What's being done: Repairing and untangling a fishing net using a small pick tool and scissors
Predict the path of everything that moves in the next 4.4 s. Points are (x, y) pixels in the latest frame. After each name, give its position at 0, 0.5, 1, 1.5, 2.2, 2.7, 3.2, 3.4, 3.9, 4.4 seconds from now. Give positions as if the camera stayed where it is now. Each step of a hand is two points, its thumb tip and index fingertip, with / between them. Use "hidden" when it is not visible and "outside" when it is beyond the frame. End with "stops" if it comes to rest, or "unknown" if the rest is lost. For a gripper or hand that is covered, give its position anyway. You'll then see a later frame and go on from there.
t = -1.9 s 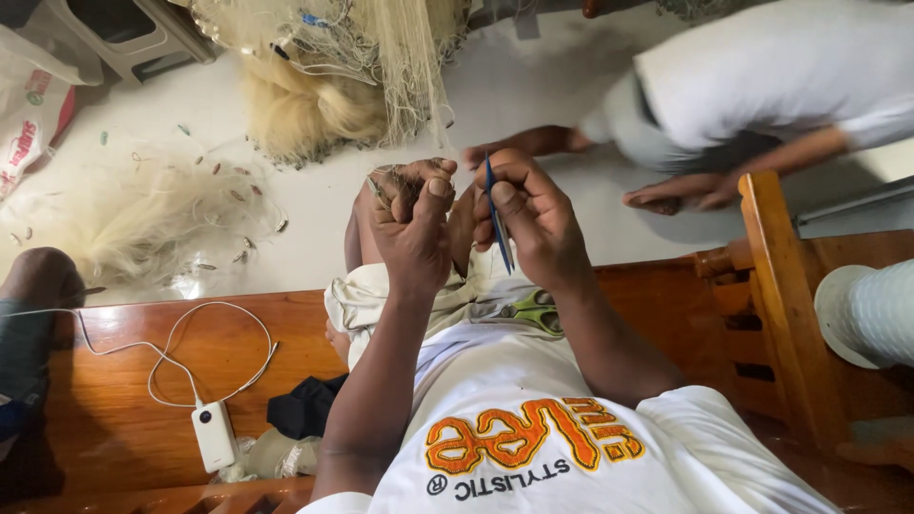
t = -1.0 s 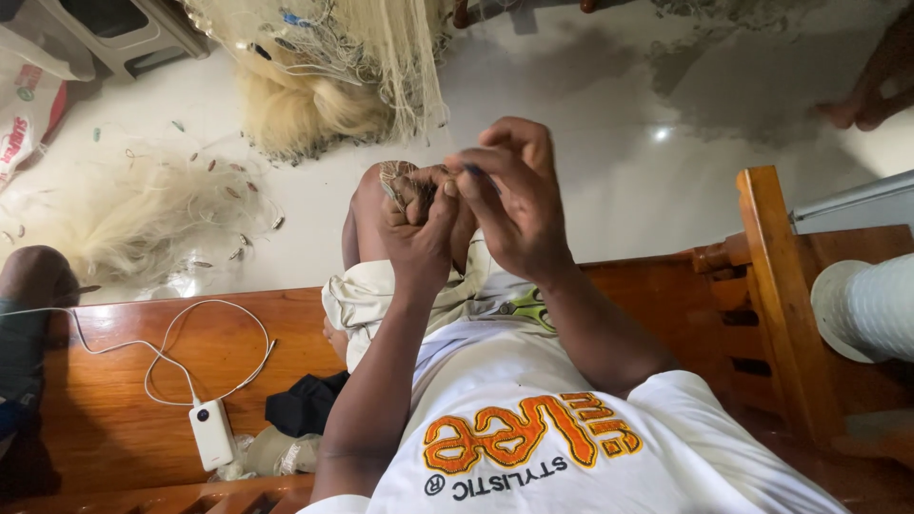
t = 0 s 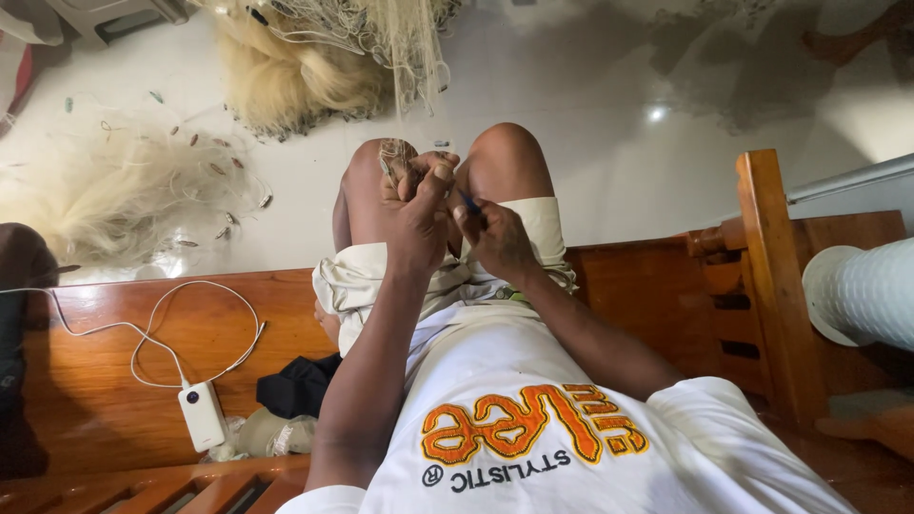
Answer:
blue netting needle: (473, 207) (519, 206) (530, 269) (478, 233) (403, 182) (386, 186) (469, 100) (473, 130) (515, 271) (530, 247)
pale fishing net with small weights: (414, 79) (383, 81) (371, 81) (369, 83) (364, 88) (370, 85) (366, 87) (363, 90) (380, 96) (368, 99)
left hand: (445, 166)/(425, 188) (394, 175)/(390, 179) (389, 195)/(374, 205) (405, 196)/(383, 225) (371, 183)/(372, 210) (382, 180)/(385, 206) (373, 170)/(387, 177) (371, 175)/(378, 182) (407, 169)/(384, 198) (385, 174)/(367, 209)
right hand: (459, 209)/(469, 230) (496, 209)/(493, 229) (497, 282)/(490, 277) (470, 286)/(451, 271) (410, 175)/(403, 170) (385, 192)/(375, 174) (470, 116)/(469, 83) (465, 160)/(475, 122) (491, 276)/(482, 269) (492, 248)/(480, 250)

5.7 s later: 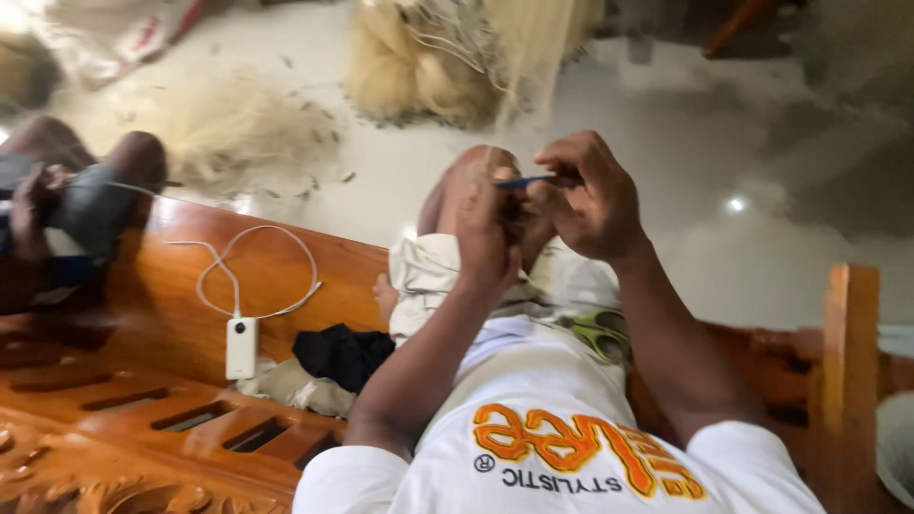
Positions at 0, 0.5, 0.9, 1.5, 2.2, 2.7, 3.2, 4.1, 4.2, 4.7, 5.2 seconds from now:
blue netting needle: (531, 181) (644, 180) (638, 211) (596, 292) (549, 193) (549, 210) (557, 313) (573, 189) (556, 181) (539, 196) (651, 138)
pale fishing net with small weights: (526, 86) (529, 89) (520, 94) (528, 97) (527, 107) (545, 99) (552, 95) (529, 112) (527, 112) (527, 113) (527, 123)
left hand: (504, 167)/(506, 191) (519, 169)/(527, 185) (496, 173)/(492, 200) (518, 172)/(499, 199) (502, 205)/(482, 227) (510, 181)/(543, 192) (506, 176)/(543, 174) (498, 181)/(520, 200) (498, 183)/(523, 204) (503, 188)/(522, 201) (529, 210)/(521, 208)
right hand: (529, 184)/(538, 159) (632, 180)/(615, 170) (615, 227)/(623, 201) (563, 287)/(552, 276) (551, 180)/(564, 169) (562, 208)/(560, 191) (532, 324)/(526, 310) (581, 191)/(579, 185) (562, 181)/(562, 172) (547, 200)/(544, 179) (634, 149)/(633, 136)

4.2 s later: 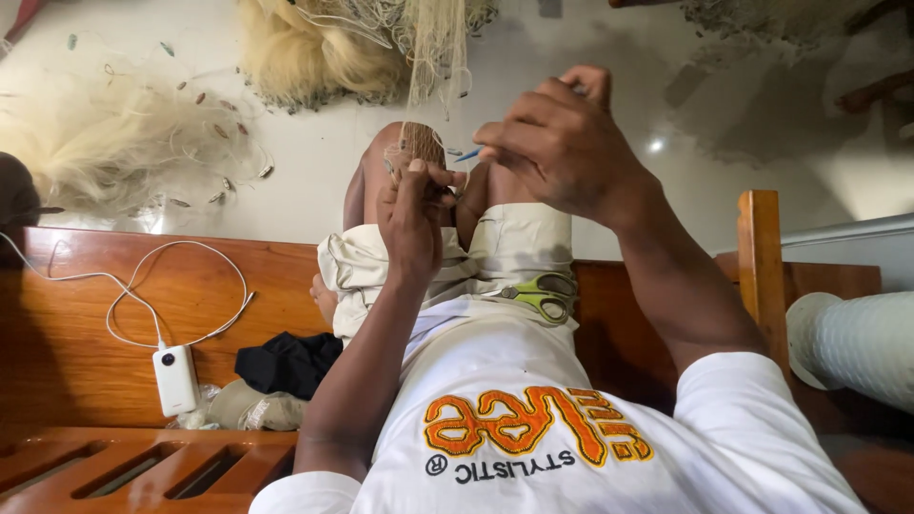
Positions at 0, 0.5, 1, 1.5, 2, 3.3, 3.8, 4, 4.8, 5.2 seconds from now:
blue netting needle: (474, 153) (460, 171) (560, 96) (523, 156) (470, 74) (473, 180) (486, 174) (455, 180) (526, 133) (577, 238)
pale fishing net with small weights: (433, 80) (433, 81) (435, 92) (428, 99) (429, 109) (433, 100) (447, 94) (453, 90) (448, 97) (446, 105)
left hand: (416, 162)/(445, 182) (422, 167)/(444, 178) (453, 186)/(445, 185) (454, 185)/(448, 184) (458, 194)/(446, 202) (422, 175)/(449, 196) (433, 165)/(450, 183) (448, 167)/(445, 195) (452, 182)/(467, 191) (451, 189)/(452, 211)
right hand: (480, 152)/(479, 142) (468, 174)/(462, 152) (544, 110)/(542, 95) (492, 174)/(485, 187) (442, 88)/(420, 87) (489, 170)/(488, 173) (476, 185)/(479, 157) (463, 179)/(450, 161) (506, 169)/(521, 117) (548, 238)/(553, 231)

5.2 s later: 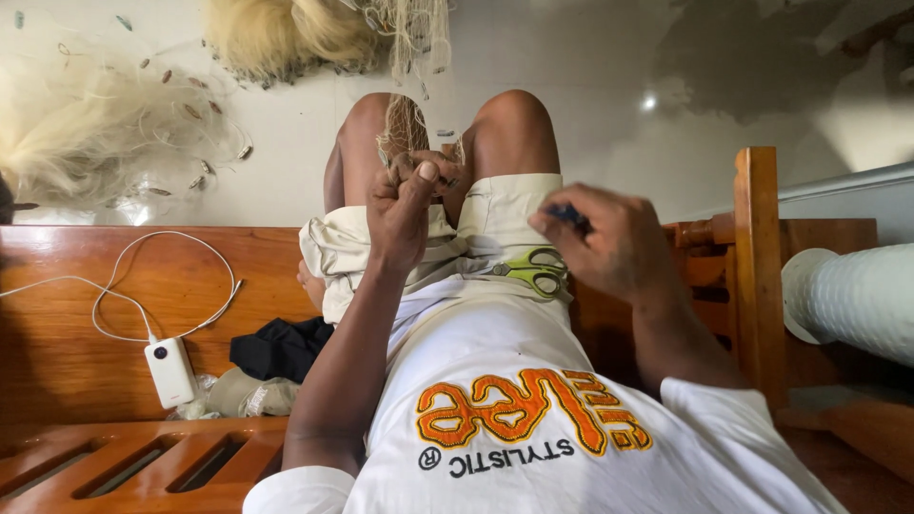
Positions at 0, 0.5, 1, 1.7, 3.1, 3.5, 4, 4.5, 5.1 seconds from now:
blue netting needle: (566, 216) (541, 289) (522, 251) (448, 151) (536, 251) (548, 293) (556, 255) (496, 211) (436, 213)
pale fishing net with small weights: (417, 74) (420, 77) (419, 73) (404, 65) (411, 99) (426, 72) (427, 67) (437, 64) (414, 41)
left hand: (429, 168)/(432, 192) (449, 164)/(444, 194) (450, 167)/(444, 162) (408, 144)/(434, 164) (432, 146)/(439, 173) (459, 155)/(433, 203) (491, 171)/(436, 199) (513, 245)/(470, 210) (385, 157)/(430, 150)
right hand: (535, 217)/(540, 209) (489, 282)/(479, 281) (493, 304)/(485, 244) (463, 139)/(463, 142) (510, 251)/(504, 239) (505, 284)/(496, 274) (558, 264)/(524, 253) (507, 217)/(524, 172) (547, 230)/(540, 205)

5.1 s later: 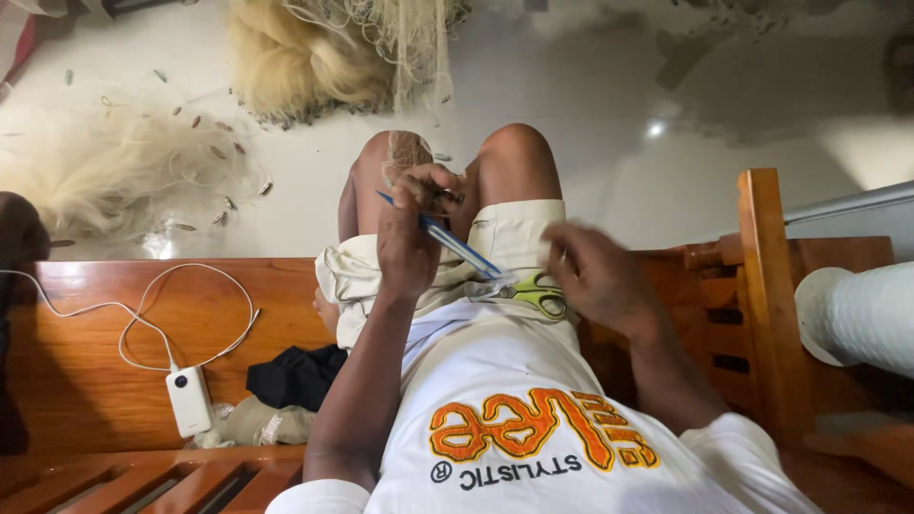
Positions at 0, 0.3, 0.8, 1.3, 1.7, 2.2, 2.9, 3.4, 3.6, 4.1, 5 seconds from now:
blue netting needle: (443, 237) (443, 238) (457, 233) (458, 239) (466, 240) (440, 211) (472, 172) (690, 110) (858, 68) (578, 163) (667, 170)
green-handled scissors: (530, 294) (527, 290) (565, 241) (553, 206) (550, 200) (535, 275) (544, 296) stops
pale fishing net with small weights: (420, 86) (418, 89) (437, 73) (439, 74) (450, 75) (421, 65) (457, 32) (428, 25) (422, 43) (491, 41) (561, 50)
left hand: (395, 188)/(436, 180) (387, 188)/(437, 178) (405, 180)/(454, 173) (414, 187)/(464, 179) (423, 192)/(473, 186) (395, 167)/(429, 153) (468, 158)/(496, 161) (463, 154)/(466, 163) (464, 162)/(464, 170) (482, 148)/(504, 162) (413, 151)/(417, 143)
right hand: (549, 251)/(541, 228) (549, 301)/(537, 266) (566, 272)/(577, 234) (569, 231)/(553, 185) (569, 219)/(553, 179) (559, 293)/(551, 269) (490, 199)/(484, 174) (710, 95)/(698, 96) (846, 76)/(837, 69) (577, 137)/(539, 129) (648, 144)/(631, 133)

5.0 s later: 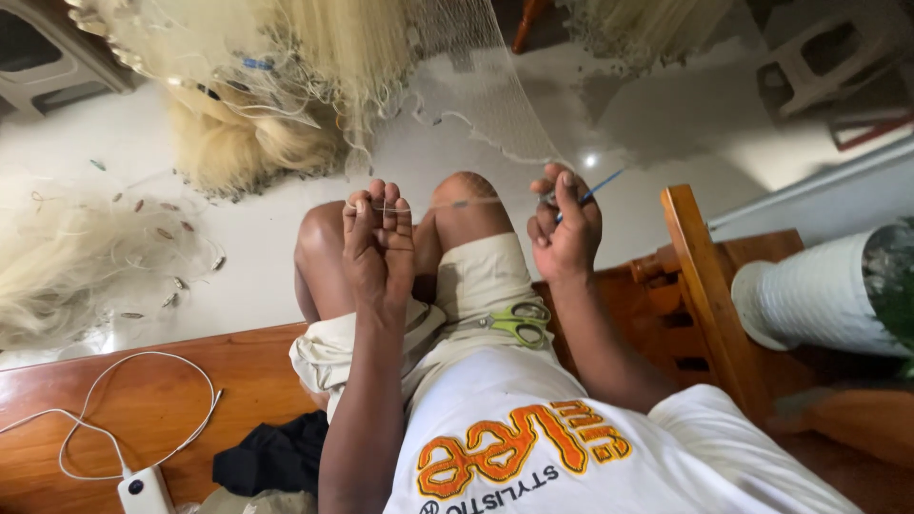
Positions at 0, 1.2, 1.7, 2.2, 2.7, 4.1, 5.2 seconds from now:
blue netting needle: (587, 196) (524, 224) (522, 204) (516, 221) (508, 224) (526, 317) (542, 268)
green-handled scissors: (510, 323) (510, 323) (510, 323) (510, 323) (510, 323) (510, 325) (506, 252)
pale fishing net with small weights: (478, 107) (433, 150) (435, 146) (424, 158) (425, 164) (434, 161) (402, 164)
left hand: (359, 207)/(362, 200) (458, 241)/(450, 228) (430, 231)/(427, 224) (423, 242)/(422, 232) (415, 250)/(416, 246) (496, 247)/(489, 241) (427, 258)/(423, 252)
right hand: (567, 176)/(551, 168) (532, 182)/(492, 202) (483, 197)/(473, 191) (479, 217)/(469, 213) (475, 222)/(466, 222) (523, 337)/(502, 298) (533, 266)/(519, 231)

